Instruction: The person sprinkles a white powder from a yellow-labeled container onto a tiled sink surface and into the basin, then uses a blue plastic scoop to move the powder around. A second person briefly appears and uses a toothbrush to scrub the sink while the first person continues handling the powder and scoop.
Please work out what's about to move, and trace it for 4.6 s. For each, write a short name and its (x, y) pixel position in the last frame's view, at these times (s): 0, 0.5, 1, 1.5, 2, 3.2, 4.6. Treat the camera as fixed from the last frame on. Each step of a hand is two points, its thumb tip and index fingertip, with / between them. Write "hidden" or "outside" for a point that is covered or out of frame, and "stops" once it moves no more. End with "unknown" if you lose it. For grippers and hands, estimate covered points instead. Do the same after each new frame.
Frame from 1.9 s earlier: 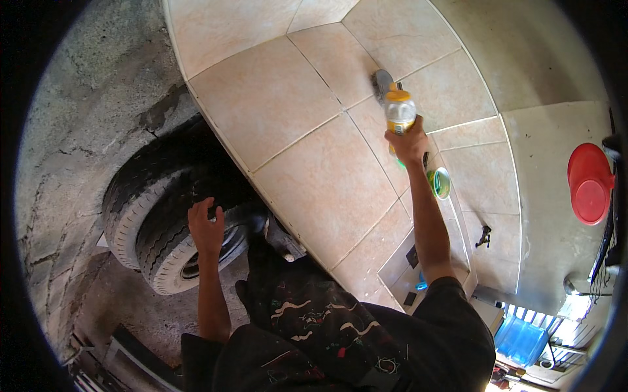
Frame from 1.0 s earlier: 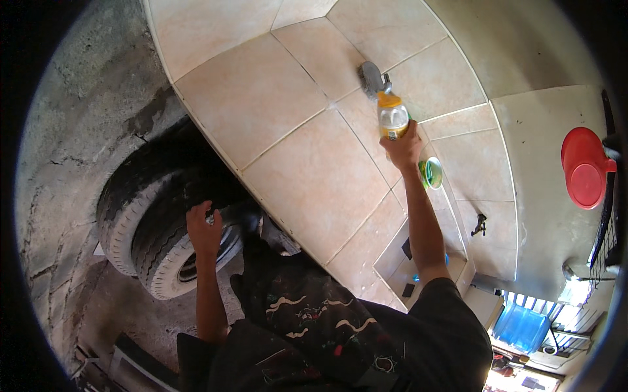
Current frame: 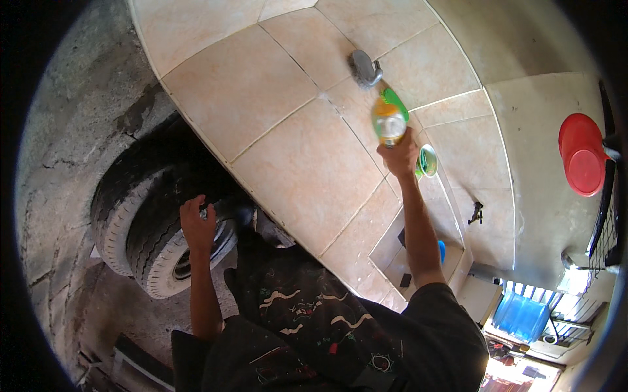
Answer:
yellow-labeled powder bottle with orange cap: (390, 124) (396, 136) (393, 149) (396, 158) (398, 168) (424, 154) (401, 155)
left hand: (209, 207)/(202, 198) (217, 190)/(212, 180) (223, 186)/(219, 176) (228, 188)/(225, 176) (237, 205)/(234, 193) (399, 134)/(406, 130) (383, 132)/(388, 134)
right hand: (382, 144)/(402, 127) (384, 151)/(405, 139) (386, 169)/(404, 154) (393, 178)/(410, 164) (396, 187)/(413, 171) (422, 182)/(435, 160) (414, 172)/(417, 151)

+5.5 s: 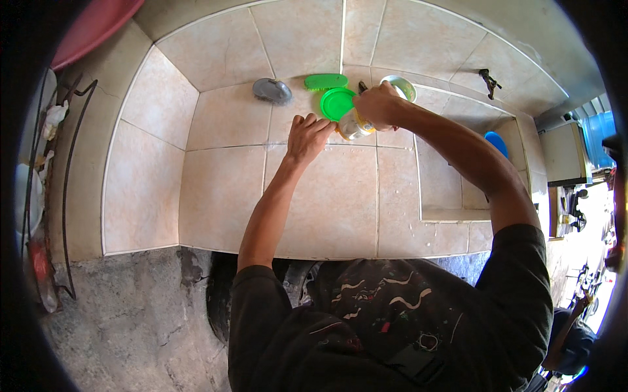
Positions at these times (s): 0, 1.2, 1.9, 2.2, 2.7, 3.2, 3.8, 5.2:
yellow-labeled powder bottle with orange cap: (357, 124) (429, 136) (469, 137) (462, 119) (406, 121) (398, 115) (367, 121) (323, 91)
left hand: (329, 131)/(333, 128) (440, 161)/(412, 127) (488, 152)/(460, 123) (446, 136)/(433, 120) (423, 139)/(412, 119) (402, 139)/(389, 122) (393, 140)/(383, 123) (337, 122)/(345, 114)
right hand: (387, 124)/(373, 112) (419, 164)/(411, 130) (485, 152)/(469, 143) (479, 134)/(481, 122) (424, 123)/(430, 116) (413, 118)/(422, 108) (382, 118)/(395, 99) (333, 97)/(345, 84)

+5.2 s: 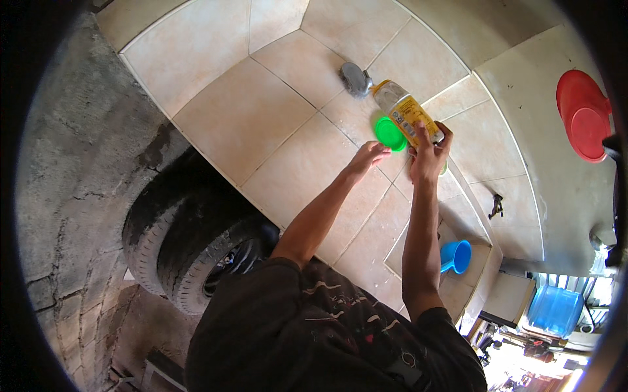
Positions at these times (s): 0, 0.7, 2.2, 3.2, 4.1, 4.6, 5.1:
yellow-labeled powder bottle with orange cap: (407, 115) (355, 109) (357, 144) (346, 155) (386, 188) (379, 175) (359, 163)
left hand: (391, 142)/(393, 143) (343, 122)/(366, 121) (357, 162)/(347, 137) (351, 181)/(342, 155) (379, 214)/(379, 183) (376, 200)/(373, 168) (364, 181)/(360, 158)
right hand: (412, 125)/(423, 124) (368, 117)/(382, 114) (376, 171)/(381, 166) (375, 202)/(370, 198) (376, 192)/(395, 176) (370, 175)/(388, 164) (357, 189)/(382, 165)

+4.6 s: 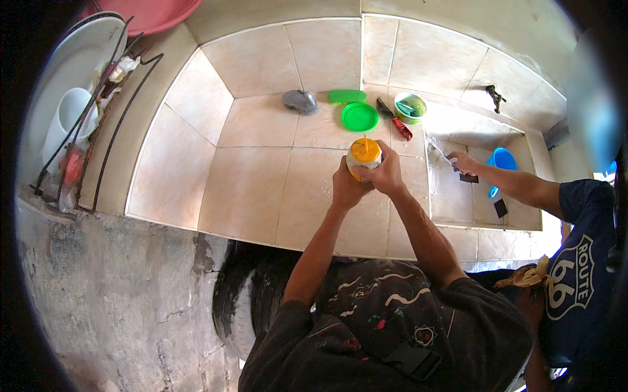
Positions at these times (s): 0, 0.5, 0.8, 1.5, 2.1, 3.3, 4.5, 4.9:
yellow-labeled powder bottle with orange cap: (364, 160) (346, 163) (347, 165) (339, 147) (331, 144) (330, 151) (340, 154) (337, 155)
left hand: (379, 180)/(358, 157) (360, 172)/(344, 158) (358, 174)/(348, 160) (355, 154)/(337, 143) (353, 149)/(337, 137) (351, 161)/(333, 146) (360, 167)/(341, 146) (352, 157)/(334, 144)
right hand: (353, 167)/(362, 146) (355, 184)/(363, 149) (352, 195)/(355, 166) (340, 180)/(356, 154) (335, 173)/(350, 155) (336, 172)/(344, 168) (342, 180)/(346, 159) (351, 178)/(356, 156)

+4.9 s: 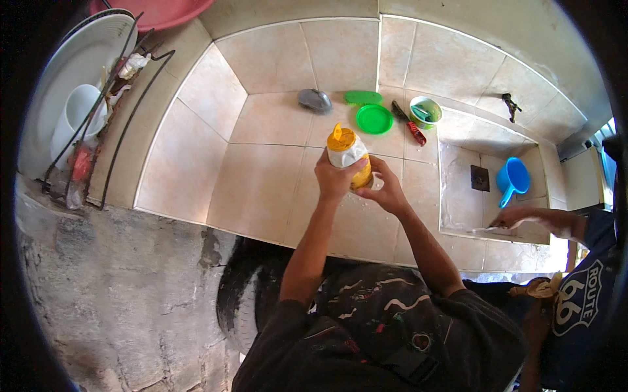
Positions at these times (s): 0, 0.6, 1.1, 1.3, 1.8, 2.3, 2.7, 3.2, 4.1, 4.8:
yellow-labeled powder bottle with orange cap: (349, 158) (421, 183) (421, 127) (443, 119) (408, 119) (397, 128) (394, 131) (408, 137) (443, 137) (439, 142)
left hand: (364, 161)/(347, 146) (417, 213)/(427, 168) (325, 207)/(316, 179) (282, 229)/(271, 210) (273, 225)/(266, 206) (272, 216)/(265, 199) (281, 210)/(278, 196) (286, 210)/(285, 198) (310, 211)/(312, 198) (319, 224)/(320, 210)
right hand: (363, 181)/(369, 159) (442, 188)/(415, 182) (443, 128)/(455, 118) (456, 123)/(472, 109) (420, 116)/(433, 101) (406, 126)/(421, 109) (403, 131)/(416, 112) (421, 135)/(434, 118) (457, 139)/(473, 124) (451, 139)/(459, 127)

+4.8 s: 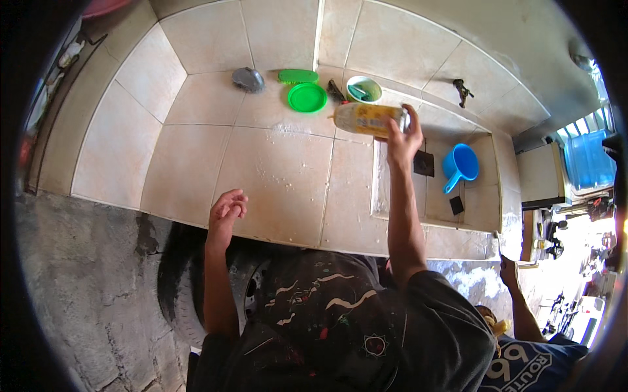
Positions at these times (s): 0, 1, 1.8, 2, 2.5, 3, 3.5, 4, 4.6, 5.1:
yellow-labeled powder bottle with orange cap: (371, 120) (396, 125) (361, 127) (355, 122) (346, 117) (334, 113) (358, 123) (352, 127) (345, 134) (393, 119)
left hand: (238, 206)/(241, 191) (242, 214)/(244, 197) (234, 208)/(237, 192) (233, 202)/(238, 187) (229, 209)/(233, 195) (225, 207)/(229, 193) (229, 208)/(235, 194) (227, 211)/(232, 198) (232, 243)/(236, 228) (224, 275)/(222, 257)
right hand: (384, 117)/(395, 105) (410, 121)/(425, 108) (372, 127)/(389, 109) (368, 122)/(385, 105) (350, 116)/(365, 97) (347, 112)/(362, 93) (363, 120)/(375, 102) (368, 127)/(382, 107) (362, 131)/(374, 111) (417, 130)/(393, 118)

